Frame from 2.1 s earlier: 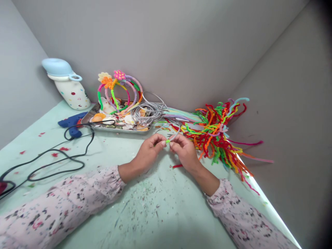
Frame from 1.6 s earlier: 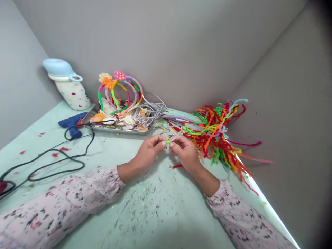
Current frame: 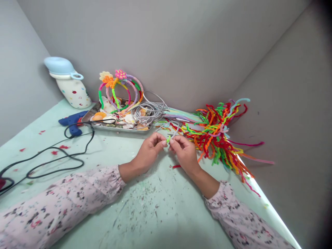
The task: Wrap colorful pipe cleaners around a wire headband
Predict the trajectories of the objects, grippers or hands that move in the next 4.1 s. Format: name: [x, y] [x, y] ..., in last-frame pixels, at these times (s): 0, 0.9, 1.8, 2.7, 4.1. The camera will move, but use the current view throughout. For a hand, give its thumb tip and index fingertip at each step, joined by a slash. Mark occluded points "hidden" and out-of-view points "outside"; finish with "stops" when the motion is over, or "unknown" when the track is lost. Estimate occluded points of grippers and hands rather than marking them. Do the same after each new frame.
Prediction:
left hand: [167, 142]/[166, 143] [169, 142]/[167, 143] [171, 144]/[169, 145] [172, 146]/[170, 149] [167, 141]/[165, 142]

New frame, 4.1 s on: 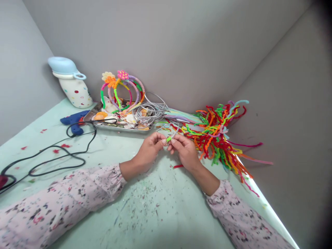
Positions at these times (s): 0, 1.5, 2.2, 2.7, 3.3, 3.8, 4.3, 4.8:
wire headband with green pipe cleaner wrapping: [173, 135] [174, 135] [174, 134] [173, 135] [173, 135] [174, 136] [177, 133] [182, 135]
left hand: [168, 141]/[166, 142] [168, 141]/[166, 142] [168, 141]/[166, 142] [168, 141]/[166, 142] [168, 142]/[166, 143] [170, 143]/[168, 145] [172, 143]/[171, 144] [173, 146]/[173, 145]
right hand: [172, 139]/[170, 143] [173, 140]/[172, 141] [173, 140]/[173, 139] [171, 139]/[170, 142] [170, 139]/[171, 143] [171, 140]/[172, 146] [174, 138]/[174, 145] [183, 133]/[182, 138]

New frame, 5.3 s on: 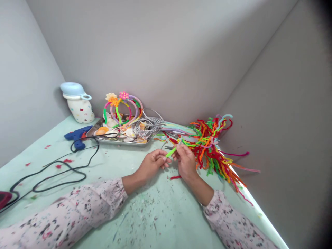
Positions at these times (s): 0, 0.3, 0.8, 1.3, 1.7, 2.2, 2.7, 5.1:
wire headband with green pipe cleaner wrapping: [177, 145] [176, 146] [175, 140] [174, 132] [171, 129] [169, 131] [168, 136] [170, 144]
left hand: [170, 157]/[169, 156] [173, 163]/[172, 160] [169, 158]/[172, 158] [169, 156]/[171, 157] [161, 147]/[164, 145] [158, 145]/[160, 148] [155, 143]/[158, 146] [158, 145]/[160, 145]
right hand: [178, 146]/[174, 150] [175, 147]/[174, 154] [187, 144]/[181, 144] [179, 143]/[179, 141] [188, 139]/[182, 141] [185, 141]/[180, 144] [185, 142]/[179, 147] unknown

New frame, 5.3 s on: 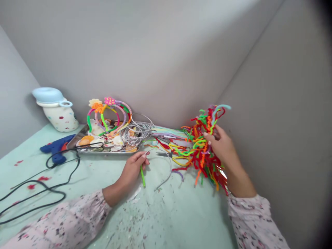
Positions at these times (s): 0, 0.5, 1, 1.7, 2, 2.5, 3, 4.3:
bundle of colorful pipe cleaners: [206, 147] [192, 151] [195, 152] [201, 148] [204, 146] [205, 145] hidden [186, 146]
right hand: [206, 133]/[211, 124] [207, 139]/[206, 135] [203, 149]/[205, 144] [209, 142]/[213, 140] [213, 141]/[220, 136] [212, 140]/[220, 140] unknown

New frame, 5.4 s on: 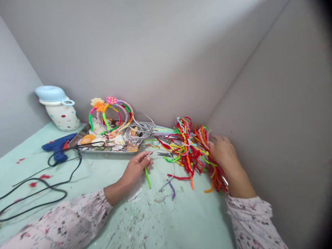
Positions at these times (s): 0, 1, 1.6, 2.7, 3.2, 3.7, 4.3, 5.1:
wire headband with green pipe cleaner wrapping: [163, 151] [169, 150] [161, 169] [164, 176] stops
bundle of colorful pipe cleaners: [195, 151] [210, 147] [206, 147] [209, 145] hidden hidden [199, 152] [199, 152]
red pipe cleaner: hidden hidden hidden hidden [178, 155] [172, 129] [177, 140] [183, 146]
left hand: [153, 157]/[153, 153] [151, 163]/[154, 156] [160, 153]/[163, 154] [166, 158]/[170, 153] [170, 160]/[172, 161] [163, 149]/[164, 152] [169, 151]/[169, 157] [167, 164]/[164, 170]
right hand: [207, 142]/[210, 138] [209, 140]/[209, 136] [204, 143]/[203, 138] [211, 131]/[204, 132] unknown

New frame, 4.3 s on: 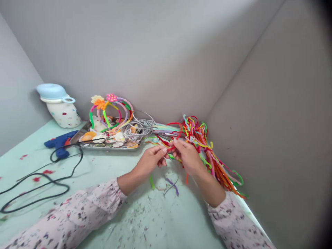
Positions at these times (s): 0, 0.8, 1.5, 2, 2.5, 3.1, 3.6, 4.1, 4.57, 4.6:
red pipe cleaner: [176, 138] [182, 144] [177, 146] [178, 146] [176, 147] [177, 143] [179, 144] [179, 146] [176, 150] [176, 151]
left hand: [168, 148]/[168, 154] [166, 161]/[164, 167] [159, 156]/[159, 158] [161, 157]/[160, 164] [162, 154]/[164, 161] [165, 164]/[164, 167] [161, 166]/[163, 168] [163, 158]/[164, 161] [165, 159]/[164, 156] [164, 158]/[163, 156]
right hand: [176, 139]/[170, 145] [178, 147]/[173, 152] [175, 148]/[172, 150] [172, 149]/[171, 154] [169, 153]/[167, 158] [170, 151]/[168, 153] [174, 151]/[169, 154] [170, 153]/[169, 153] [169, 154]/[168, 156] [168, 155]/[168, 157]

